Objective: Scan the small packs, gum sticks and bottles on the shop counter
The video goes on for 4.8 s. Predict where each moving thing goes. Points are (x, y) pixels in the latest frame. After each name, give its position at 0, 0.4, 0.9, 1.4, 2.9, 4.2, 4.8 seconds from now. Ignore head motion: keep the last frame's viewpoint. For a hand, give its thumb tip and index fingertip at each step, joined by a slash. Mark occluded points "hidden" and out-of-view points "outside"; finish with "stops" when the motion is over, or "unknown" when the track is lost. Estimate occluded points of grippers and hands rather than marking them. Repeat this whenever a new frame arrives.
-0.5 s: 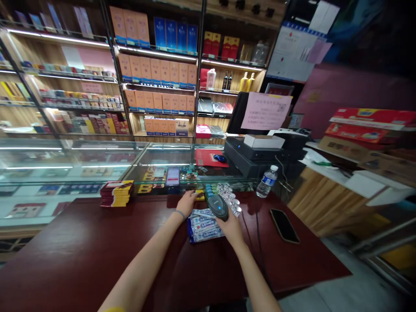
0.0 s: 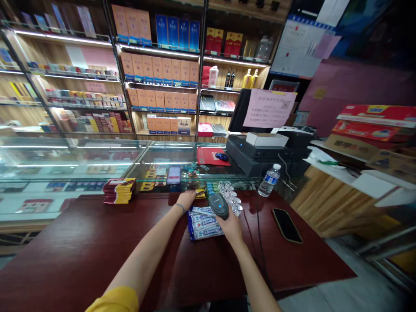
gray handheld barcode scanner: (218, 205) (213, 206) (178, 218) (174, 222) (183, 212) hidden (208, 215)
small red and yellow pack: (197, 191) (172, 194) (148, 203) (148, 203) (122, 181) stops
small red and yellow pack: hidden (194, 194) (194, 194) (194, 194) (194, 194) (198, 194) (181, 198)
left hand: (196, 197)/(197, 198) (171, 200)/(170, 196) (152, 209)/(148, 208) (152, 208)/(148, 206) (119, 188)/(125, 181) (197, 200)/(196, 195) (177, 203)/(177, 203)
right hand: (218, 215)/(222, 204) (211, 214)/(216, 205) (179, 229)/(181, 217) (175, 233)/(177, 224) (182, 221)/(184, 213) unknown

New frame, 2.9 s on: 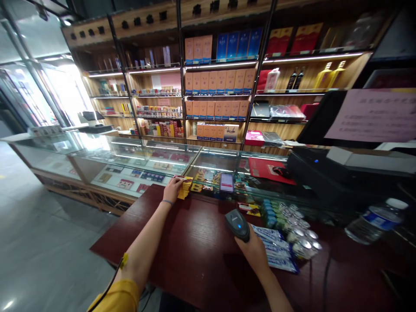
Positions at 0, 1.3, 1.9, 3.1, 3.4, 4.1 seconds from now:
gray handheld barcode scanner: (238, 224) hidden (270, 239) (234, 244) (234, 241) (244, 238)
small red and yellow pack: (250, 209) (253, 209) (235, 209) (196, 202) (197, 201) (184, 179)
left hand: (181, 185)/(186, 180) (251, 216)/(251, 210) (231, 213)/(231, 213) (198, 205)/(196, 203) (198, 206)/(197, 205) (180, 179)/(184, 175)

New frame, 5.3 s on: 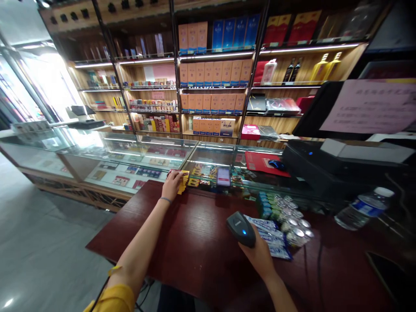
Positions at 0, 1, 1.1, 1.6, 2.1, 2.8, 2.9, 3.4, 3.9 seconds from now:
gray handheld barcode scanner: (241, 229) (319, 274) (317, 273) (308, 267) (257, 247) (248, 245) (248, 246) (244, 245) (250, 246)
blue and white gum stick: (259, 221) (261, 223) (260, 222) (254, 210) (211, 208) (213, 212) (211, 211) (206, 208) (176, 200)
left hand: (182, 180)/(186, 174) (259, 232)/(268, 226) (259, 230)/(269, 225) (245, 216)/(248, 210) (212, 210)/(207, 208) (213, 210)/(213, 209) (210, 209)/(210, 209) (205, 207)/(206, 205) (171, 202)/(175, 200)
right hand: (240, 237)/(242, 225) (317, 288)/(317, 273) (316, 288)/(316, 273) (304, 278)/(308, 263) (257, 258)/(259, 242) (248, 258)/(251, 236) (248, 258)/(250, 236) (246, 258)/(246, 238) (249, 255)/(250, 239)

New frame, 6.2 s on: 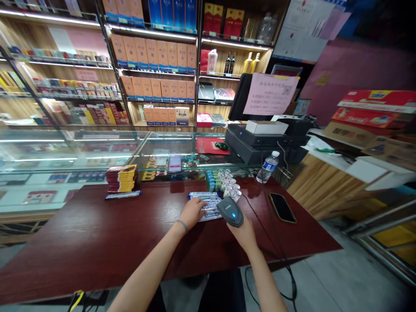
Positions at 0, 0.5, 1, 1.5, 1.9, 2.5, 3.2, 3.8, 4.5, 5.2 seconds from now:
gray handheld barcode scanner: (231, 211) (210, 210) (197, 216) (198, 215) (199, 214) (200, 213) (200, 213) (216, 211) (222, 212) (228, 213)
blue and white gum stick: (206, 204) (164, 193) (167, 192) (159, 191) (125, 191) (124, 194) (121, 195) stops
blue and white gum stick: hidden hidden hidden hidden hidden hidden hidden hidden (207, 204) (191, 190)
left hand: (205, 210)/(208, 205) (166, 198)/(169, 195) (162, 200)/(165, 196) (155, 197)/(157, 193) (121, 195)/(125, 192) (123, 199)/(127, 193) (117, 201)/(121, 193) (152, 200)/(155, 193) (204, 209)/(208, 200) (185, 198)/(187, 191)
right hand: (229, 220)/(230, 207) (208, 218)/(211, 206) (198, 225)/(198, 211) (198, 223)/(199, 209) (199, 221)/(200, 208) (199, 220)/(201, 207) (199, 220)/(202, 208) (214, 218)/(217, 206) unknown

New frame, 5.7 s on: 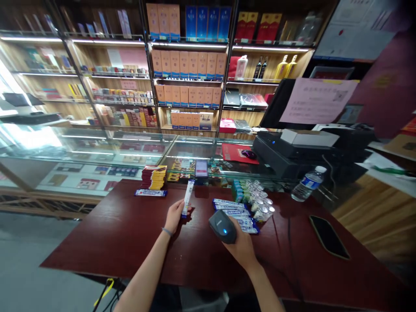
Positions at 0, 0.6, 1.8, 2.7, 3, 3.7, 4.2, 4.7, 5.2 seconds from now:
gray handheld barcode scanner: (222, 226) (223, 227) (225, 226) (251, 228) (263, 233) (268, 235) (244, 228) (219, 234) (217, 236)
blue and white gum stick: (188, 198) (183, 195) (152, 195) (148, 197) stops
blue and white gum stick: hidden hidden hidden hidden (234, 216) (236, 217) (198, 201) (177, 198) (174, 197)
left hand: (186, 202)/(188, 200) (182, 200)/(184, 198) (143, 199)/(148, 194) (188, 205)/(191, 199) (227, 220)/(230, 213) (236, 223)/(238, 219) (194, 201)/(196, 200) (177, 200)/(178, 197) (173, 198)/(175, 194)
right hand: (224, 236)/(226, 217) (224, 237)/(224, 219) (225, 232)/(226, 218) (249, 237)/(252, 223) (263, 243)/(264, 229) (269, 245)/(269, 230) (243, 235)/(246, 222) (221, 242)/(221, 224) (221, 245)/(218, 231)

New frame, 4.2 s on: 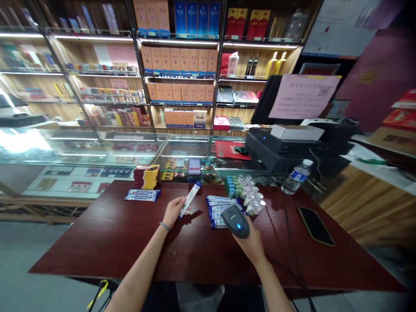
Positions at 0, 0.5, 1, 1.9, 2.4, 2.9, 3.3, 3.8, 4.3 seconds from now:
gray handheld barcode scanner: (235, 222) (211, 229) (210, 232) (213, 229) (215, 227) (228, 224) (250, 226) (261, 231) (259, 230)
blue and white gum stick: (190, 198) (170, 197) (166, 196) (140, 202) (141, 200) (136, 199) (139, 200) stops
blue and white gum stick: hidden hidden hidden hidden hidden hidden (226, 216) (229, 217) (224, 208)
left hand: (187, 199)/(189, 198) (170, 198)/(171, 195) (165, 197)/(168, 193) (136, 205)/(141, 199) (136, 200)/(141, 195) (147, 203)/(151, 196) (197, 210)/(199, 201) (229, 227)/(232, 218) (219, 213)/(220, 211)
right hand: (234, 229)/(237, 216) (214, 237)/(213, 220) (214, 240)/(210, 227) (215, 235)/(214, 220) (216, 233)/(215, 218) (227, 231)/(228, 217) (249, 235)/(249, 223) (260, 240)/(260, 226) (258, 238)/(260, 225)

